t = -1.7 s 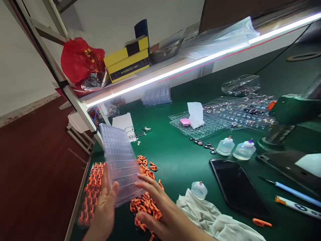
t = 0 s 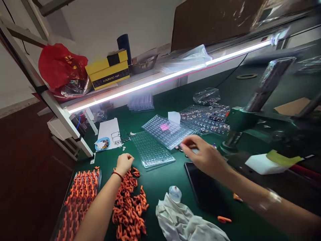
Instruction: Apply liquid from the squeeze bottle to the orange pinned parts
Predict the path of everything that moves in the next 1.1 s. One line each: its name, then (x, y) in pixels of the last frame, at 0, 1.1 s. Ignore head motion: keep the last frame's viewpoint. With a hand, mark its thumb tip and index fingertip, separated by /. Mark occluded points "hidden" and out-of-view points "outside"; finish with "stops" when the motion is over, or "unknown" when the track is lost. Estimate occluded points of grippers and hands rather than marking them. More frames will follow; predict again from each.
left hand: (135, 156)/(134, 155) (149, 175)/(145, 171)
right hand: (175, 145)/(176, 142) (165, 190)/(164, 181)

